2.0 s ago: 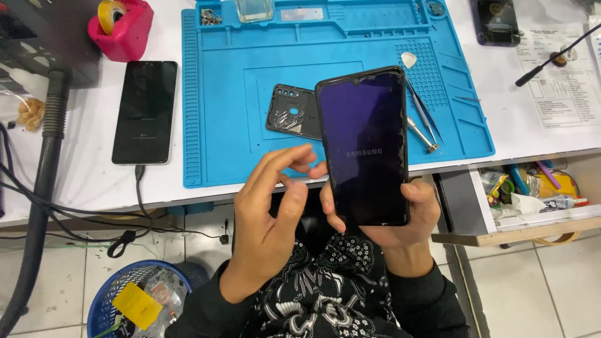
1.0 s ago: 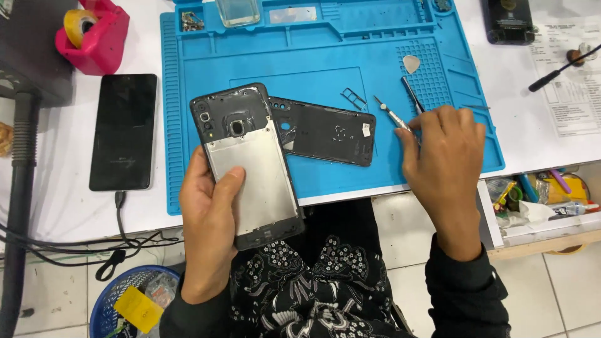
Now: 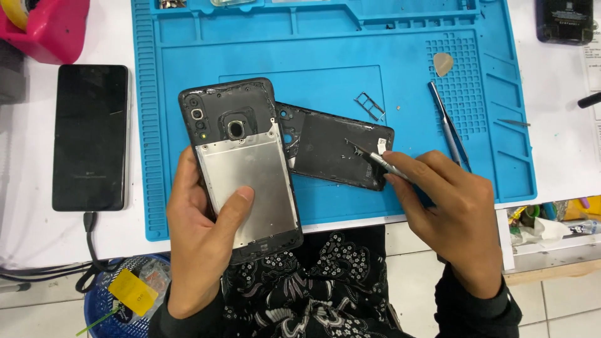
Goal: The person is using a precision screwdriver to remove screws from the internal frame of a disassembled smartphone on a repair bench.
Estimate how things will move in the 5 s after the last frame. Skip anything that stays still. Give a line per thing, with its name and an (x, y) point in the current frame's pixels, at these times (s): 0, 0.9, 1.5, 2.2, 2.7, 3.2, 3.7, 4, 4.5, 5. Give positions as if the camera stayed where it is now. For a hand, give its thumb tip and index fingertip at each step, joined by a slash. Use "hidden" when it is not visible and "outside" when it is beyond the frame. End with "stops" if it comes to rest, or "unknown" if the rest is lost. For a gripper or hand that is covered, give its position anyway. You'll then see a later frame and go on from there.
black smartphone with exposed silver inner plate: (241, 170) (303, 177) (285, 175) (297, 176) (303, 187) (324, 188) (359, 197) (373, 205) (367, 205) (360, 197)
silver precision screwdriver: (391, 169) (384, 214) (380, 215) (393, 212) (375, 225) (407, 232) (462, 249) (472, 263) (455, 259) (447, 240)
left hand: (247, 184)/(217, 135) (317, 211)/(328, 189) (304, 206)/(304, 209) (303, 212)/(315, 179) (306, 224)/(325, 188) (322, 229)/(344, 196) (352, 238)/(378, 208) (373, 243)/(392, 217) (369, 242)/(388, 214) (359, 233)/(382, 205)
right hand: (392, 173)/(387, 156) (389, 220)/(370, 197) (380, 221)/(361, 197) (435, 241)/(410, 229) (416, 258)/(388, 244) (401, 265)/(420, 215) (413, 283)/(444, 199) (432, 300)/(451, 215) (438, 271)/(490, 285) (430, 260)/(442, 228)

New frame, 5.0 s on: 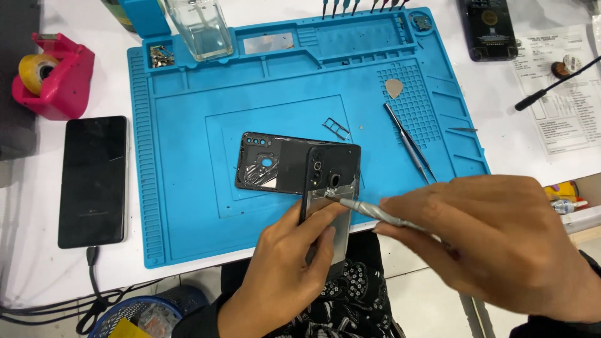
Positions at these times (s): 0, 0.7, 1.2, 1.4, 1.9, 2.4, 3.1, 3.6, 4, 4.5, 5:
black smartphone with exposed silver inner plate: (329, 199) (306, 184) (310, 191) (298, 189) (296, 189) (295, 191) (304, 193) (310, 196) (310, 197) (302, 196) (295, 195)
silver precision screwdriver: (390, 218) (407, 209) (405, 227) (407, 219) (405, 216) (403, 221) (392, 221) (395, 220) (397, 219) (392, 216) (379, 215)
left hand: (330, 230)/(348, 204) (328, 219)/(325, 217) (314, 221)/(316, 235) (309, 216)/(316, 221) (309, 221)/(311, 224) (315, 226)/(313, 215) (304, 221)/(322, 200) (311, 226)/(327, 201) (307, 228)/(325, 203) (302, 225)/(320, 202) (297, 221)/(314, 199)
right hand: (382, 239)/(385, 209) (404, 220)/(400, 197) (403, 245)/(396, 215) (404, 234)/(406, 206) (401, 224)/(401, 202) (409, 231)/(403, 205) (396, 248)/(399, 214) (385, 271)/(402, 197) (405, 236)/(419, 225) (382, 251)/(386, 190) (370, 240)/(387, 213)

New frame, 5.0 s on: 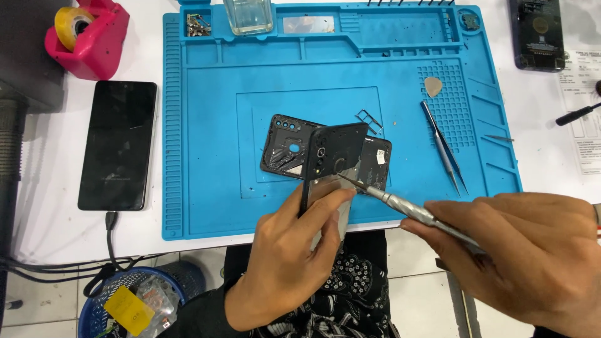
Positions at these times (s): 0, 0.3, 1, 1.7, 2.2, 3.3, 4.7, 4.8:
black smartphone with exposed silver inner plate: (332, 184) (331, 186) (315, 176) (323, 178) (314, 171) (317, 174) (327, 182) (327, 182)
silver precision screwdriver: (421, 215) (416, 211) (431, 192) (409, 205) (422, 204) (438, 199) (442, 206) (438, 205)
left hand: (330, 212)/(351, 190) (331, 216)/(353, 192) (336, 216)/(337, 190) (342, 213)/(341, 215) (331, 207)/(329, 207) (324, 203)/(338, 183) (327, 211)/(347, 192) (330, 212)/(347, 192)
right hand: (408, 240)/(430, 214) (412, 234)/(421, 207) (435, 188)/(432, 189) (407, 198)/(402, 208) (428, 199)/(425, 201) (474, 225)/(451, 207) (445, 228)/(444, 201) (449, 224)/(458, 219)

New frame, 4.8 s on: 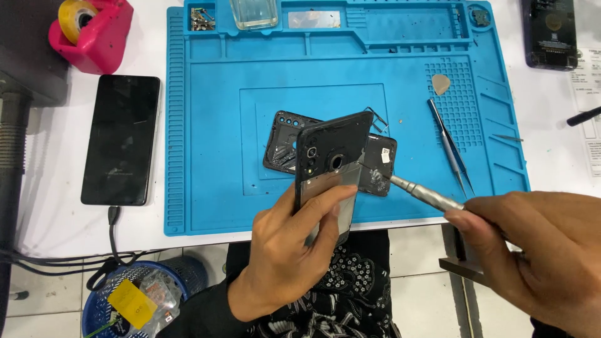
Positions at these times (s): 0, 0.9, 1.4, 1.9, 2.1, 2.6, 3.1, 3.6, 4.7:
black smartphone with exposed silver inner plate: (332, 178) (331, 178) (327, 177) (325, 177) (310, 168) (330, 178) (321, 171) (316, 166) (351, 188)
silver precision screwdriver: (445, 204) (447, 204) (434, 202) (428, 203) (444, 202) (421, 217) (430, 215) (428, 219) (428, 224)
left hand: (334, 210)/(352, 189) (328, 206)/(350, 189) (331, 207)/(348, 186) (331, 205)/(346, 184) (328, 201)/(330, 176) (342, 217)/(345, 211) (334, 208)/(332, 210) (339, 208)/(336, 177) (347, 218)/(366, 194)
right hand: (457, 224)/(466, 218) (438, 238)/(455, 175) (422, 237)/(443, 198) (420, 230)/(434, 194) (448, 228)/(444, 183) (414, 227)/(417, 208) (430, 226)/(420, 202) (435, 225)/(432, 201) (428, 249)/(440, 207)

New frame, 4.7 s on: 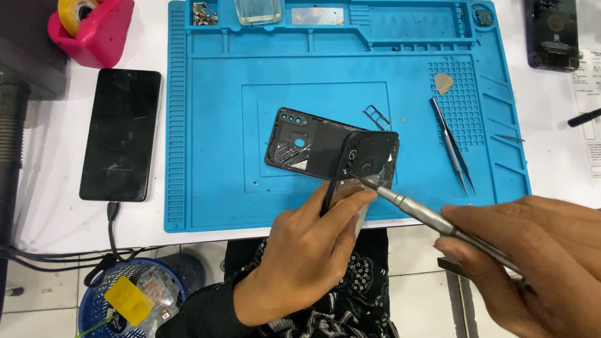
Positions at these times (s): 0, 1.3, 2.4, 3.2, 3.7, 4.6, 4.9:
black smartphone with exposed silver inner plate: (357, 186) (356, 186) (357, 185) (357, 184) (357, 184) (337, 166) (338, 164)
silver precision screwdriver: (436, 222) (437, 215) (431, 214) (424, 211) (423, 216) (440, 200) (434, 203)
left hand: (352, 215)/(372, 191) (356, 217)/(374, 189) (357, 214)/(372, 188) (354, 214)/(373, 188) (355, 213)/(373, 188) (357, 211)/(353, 208) (351, 209)/(348, 209)
right hand: (435, 248)/(448, 205) (433, 241)/(453, 213) (416, 246)/(446, 218) (421, 242)/(433, 212) (413, 241)/(437, 212) (434, 212)/(427, 189) (432, 211)/(437, 191)

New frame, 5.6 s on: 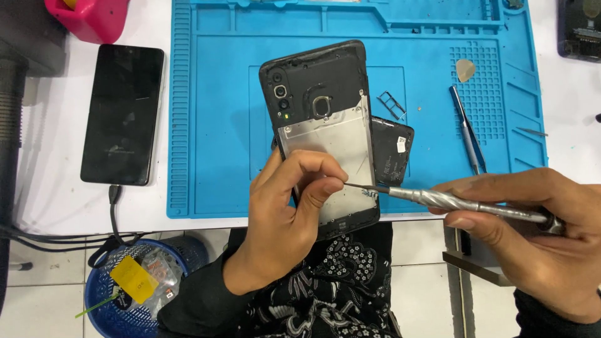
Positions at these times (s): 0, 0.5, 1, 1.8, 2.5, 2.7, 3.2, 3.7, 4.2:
black smartphone with exposed silver inner plate: (322, 139) (315, 131) (309, 120) (271, 113) (261, 115) (263, 116) (263, 117) stops
silver precision screwdriver: (453, 203) (441, 199) (430, 183) (369, 222) (366, 221) stops
left hand: (334, 180)/(341, 180) (329, 170)/(336, 170) (331, 156)/(334, 131) (293, 170)/(278, 106) (281, 172)/(279, 113) (284, 171)/(280, 114) (282, 176)/(280, 117) (281, 176)/(275, 116) (281, 177)/(275, 116)
right hand: (452, 218)/(458, 191) (441, 222)/(453, 189) (432, 191)/(444, 165) (403, 235)/(379, 229) (363, 243)/(366, 200) (360, 243)/(402, 237) (369, 238)/(389, 230) (355, 248)/(381, 221) (364, 238)/(367, 209)

